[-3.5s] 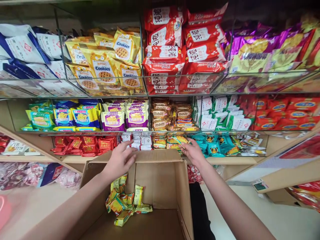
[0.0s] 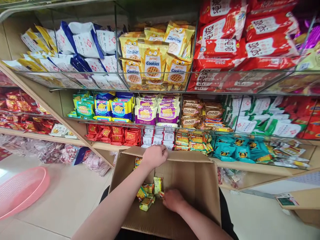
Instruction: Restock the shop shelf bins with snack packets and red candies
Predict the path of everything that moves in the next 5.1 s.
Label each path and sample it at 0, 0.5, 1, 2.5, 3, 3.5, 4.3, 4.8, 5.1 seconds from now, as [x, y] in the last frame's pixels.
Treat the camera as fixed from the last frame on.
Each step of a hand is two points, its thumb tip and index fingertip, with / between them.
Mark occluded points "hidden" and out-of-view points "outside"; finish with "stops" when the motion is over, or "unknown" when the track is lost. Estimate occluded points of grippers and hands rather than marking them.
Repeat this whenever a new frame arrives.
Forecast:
open cardboard box: [166, 193] [166, 195] [166, 195] [170, 183] [170, 183] [170, 183] [166, 194] stops
yellow-green snack packet: [162, 195] [181, 175] [188, 170] hidden hidden hidden hidden hidden hidden
yellow-green snack packet: [158, 185] [158, 185] [158, 185] [158, 185] [158, 185] [158, 185] [158, 185] [159, 189] [160, 191]
left hand: [166, 150]/[164, 152] [177, 159]/[178, 158] [182, 162]/[180, 161] [167, 146]/[165, 148] stops
right hand: [166, 198]/[165, 197] [189, 170]/[183, 166] [196, 170]/[194, 162] unknown

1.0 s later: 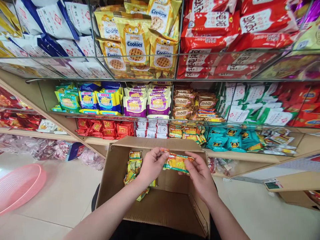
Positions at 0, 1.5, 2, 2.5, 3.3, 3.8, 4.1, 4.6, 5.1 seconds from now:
open cardboard box: [155, 187] [160, 176] [161, 175] [161, 176] [157, 187] stops
yellow-green snack packet: [154, 183] [154, 183] [154, 183] [154, 183] [154, 183] [153, 183] [153, 184] [178, 161] [176, 169]
left hand: [171, 154]/[170, 154] [158, 140]/[157, 142] [158, 140]/[158, 142] [158, 140]/[157, 143] [159, 142]/[158, 143] [159, 142]/[157, 143] [159, 142]/[158, 143] [165, 144]/[167, 138] [174, 161]/[172, 148]

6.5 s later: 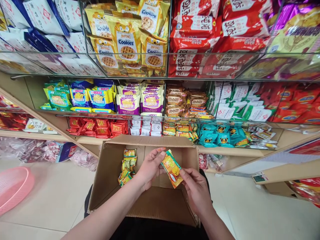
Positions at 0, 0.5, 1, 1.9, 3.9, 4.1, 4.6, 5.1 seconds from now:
yellow-green snack packet: [172, 169] [179, 164] [180, 165] [208, 136] hidden hidden hidden hidden
yellow-green snack packet: [133, 192] [133, 192] [133, 192] [133, 192] [133, 192] [133, 193] [162, 167] [166, 167]
left hand: [168, 153]/[166, 151] [177, 156]/[174, 149] [184, 162]/[181, 151] [153, 137]/[152, 137] [152, 140]/[150, 142] [152, 140]/[150, 141] [153, 147]/[155, 141] [162, 167]/[161, 157]
right hand: [181, 173]/[179, 173] [188, 170]/[187, 170] [189, 168]/[192, 156] [211, 140]/[217, 140] [129, 185]/[131, 183] [132, 195]/[133, 195] [172, 164]/[167, 160] [177, 167]/[173, 160]

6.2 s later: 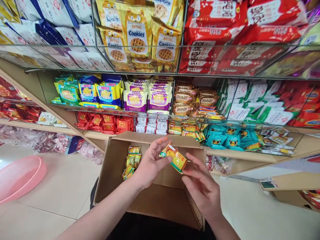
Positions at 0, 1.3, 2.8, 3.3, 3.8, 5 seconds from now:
yellow-green snack packet: [174, 158] [202, 128] hidden hidden hidden hidden
left hand: [173, 158]/[168, 140] [150, 136]/[151, 135] [183, 121]/[181, 118] [188, 128]/[188, 124] [187, 126]/[184, 123] [153, 135]/[154, 134]
right hand: [185, 179]/[185, 169] [199, 127]/[206, 127] [199, 124]/[201, 124] [199, 128]/[199, 121] [200, 128]/[197, 122] [198, 127]/[196, 123]

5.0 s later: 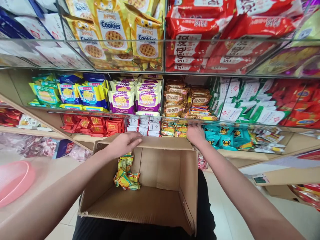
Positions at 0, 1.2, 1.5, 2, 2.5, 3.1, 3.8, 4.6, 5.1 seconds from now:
open cardboard box: [142, 183] [144, 184] [145, 184] [144, 182] [145, 188] [145, 188] [145, 188] [150, 187] [156, 189]
yellow-green snack packet: [123, 180] [123, 180] [123, 180] [123, 180] [130, 180] [140, 181] [155, 193] [174, 129] hidden
left hand: [142, 140]/[144, 137] [132, 140]/[135, 140] [132, 140]/[135, 140] [131, 138]/[135, 137] [121, 182]/[127, 172] [134, 186]/[133, 180] [154, 195]/[155, 185] [123, 137]/[121, 140] [121, 138]/[122, 140]
right hand: [191, 128]/[189, 123] [185, 126]/[186, 126] [188, 127]/[187, 128] [190, 132]/[185, 125] [198, 150]/[197, 147] [175, 181]/[174, 168] [158, 182]/[159, 179] [177, 132]/[177, 127] [174, 124]/[177, 123]

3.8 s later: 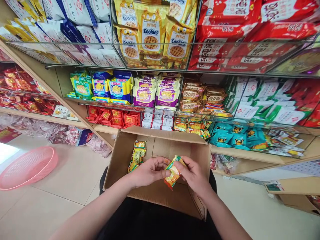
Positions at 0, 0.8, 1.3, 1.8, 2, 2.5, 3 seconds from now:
open cardboard box: [159, 173] [162, 175] [168, 177] [164, 174] stops
yellow-green snack packet: [174, 171] [187, 124] hidden hidden hidden hidden hidden
left hand: [173, 172]/[172, 167] [141, 127]/[138, 130] stops
right hand: [176, 164]/[175, 163] [190, 127]/[189, 123] [187, 120]/[188, 120] [188, 118]/[186, 118] [188, 122]/[187, 122] [181, 124]/[185, 122] [182, 127]/[184, 123]

